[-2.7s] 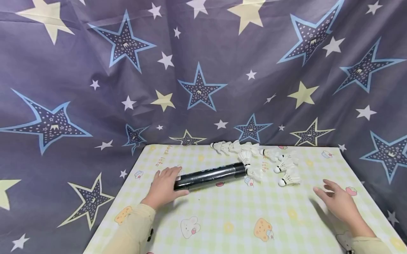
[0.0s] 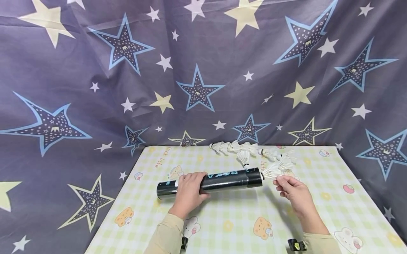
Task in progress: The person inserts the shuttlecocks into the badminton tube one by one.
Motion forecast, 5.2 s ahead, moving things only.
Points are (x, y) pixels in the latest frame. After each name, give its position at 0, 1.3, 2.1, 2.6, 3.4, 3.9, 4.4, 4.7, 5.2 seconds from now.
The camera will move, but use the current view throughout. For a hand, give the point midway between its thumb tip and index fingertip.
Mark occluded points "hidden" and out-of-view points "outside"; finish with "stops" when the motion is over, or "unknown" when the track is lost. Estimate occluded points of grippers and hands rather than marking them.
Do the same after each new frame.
black badminton tube: (210, 183) (212, 185) (214, 189) (213, 191) (209, 196) (211, 197) (210, 197) (210, 198) (208, 194)
white shuttlecock: (285, 164) (285, 164) (285, 164) (285, 164) (285, 164) (281, 167) (277, 173) (278, 176) (281, 181)
left hand: (204, 183) (206, 185) (208, 189) (207, 191) (204, 195) stops
right hand: (270, 176) (249, 190) (248, 201) (248, 197) (285, 171) (284, 161) (276, 170) (276, 173) (282, 182)

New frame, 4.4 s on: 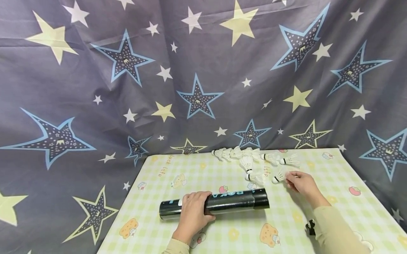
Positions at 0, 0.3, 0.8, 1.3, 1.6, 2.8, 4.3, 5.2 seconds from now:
white shuttlecock: (280, 176) (281, 179) (285, 185) (268, 193) hidden hidden hidden hidden
white shuttlecock: (255, 179) (255, 179) (255, 179) (255, 179) (255, 179) (255, 179) (269, 187) (274, 197)
right hand: (279, 174) (280, 177) (287, 185) (264, 195) (262, 196) (257, 203) (266, 180) (279, 191)

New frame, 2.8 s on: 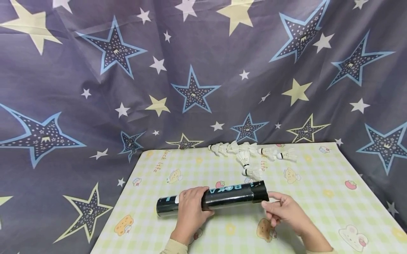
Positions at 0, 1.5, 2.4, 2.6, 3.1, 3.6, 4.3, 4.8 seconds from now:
white shuttlecock: (252, 173) (267, 183) (272, 194) (273, 192) (278, 186) (274, 188) hidden hidden
right hand: (254, 200) (263, 176) (277, 188) (277, 186) (283, 181) (274, 187) (253, 200) (249, 208)

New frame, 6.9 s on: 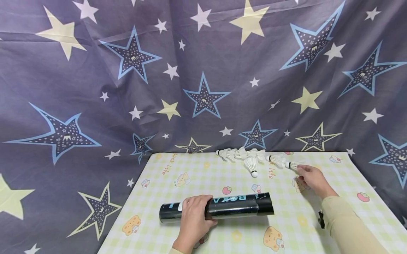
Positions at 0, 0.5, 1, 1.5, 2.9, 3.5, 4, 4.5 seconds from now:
white shuttlecock: (293, 166) (302, 173) (303, 186) (284, 192) (271, 198) hidden hidden hidden
right hand: (293, 166) (304, 171) (307, 185) (287, 188) (266, 194) (257, 206) (253, 210) (255, 209)

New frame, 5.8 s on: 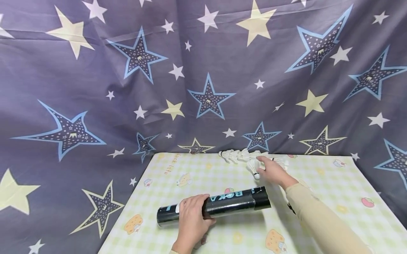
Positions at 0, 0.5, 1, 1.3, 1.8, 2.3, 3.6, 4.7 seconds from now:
black badminton tube: (214, 206) (211, 206) (213, 207) (216, 208) (219, 211) (220, 211) (223, 214) (221, 215)
white shuttlecock: (254, 168) (259, 176) (287, 197) (294, 198) hidden hidden hidden hidden
left hand: (208, 207) (206, 207) (208, 207) (210, 208) (212, 211) (213, 211) (216, 213) (213, 214)
right hand: (251, 163) (256, 176) (287, 195) (293, 205) (269, 210) (261, 213) (258, 225) (265, 171)

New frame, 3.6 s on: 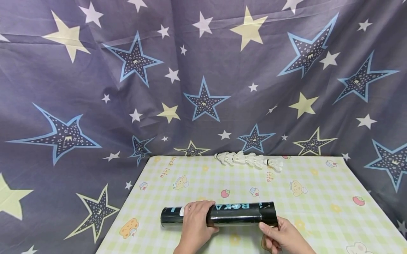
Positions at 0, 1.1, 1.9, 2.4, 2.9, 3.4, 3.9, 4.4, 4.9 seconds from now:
white shuttlecock: (249, 159) (249, 159) (249, 159) (258, 183) (253, 187) (276, 181) (274, 206) (270, 205) (269, 205)
white shuttlecock: (259, 162) (259, 162) (255, 159) (273, 180) (275, 183) (276, 187) stops
right hand: (253, 225) (260, 172) (244, 162) (270, 177) (253, 187) (277, 183) (271, 208) (263, 212) (265, 206)

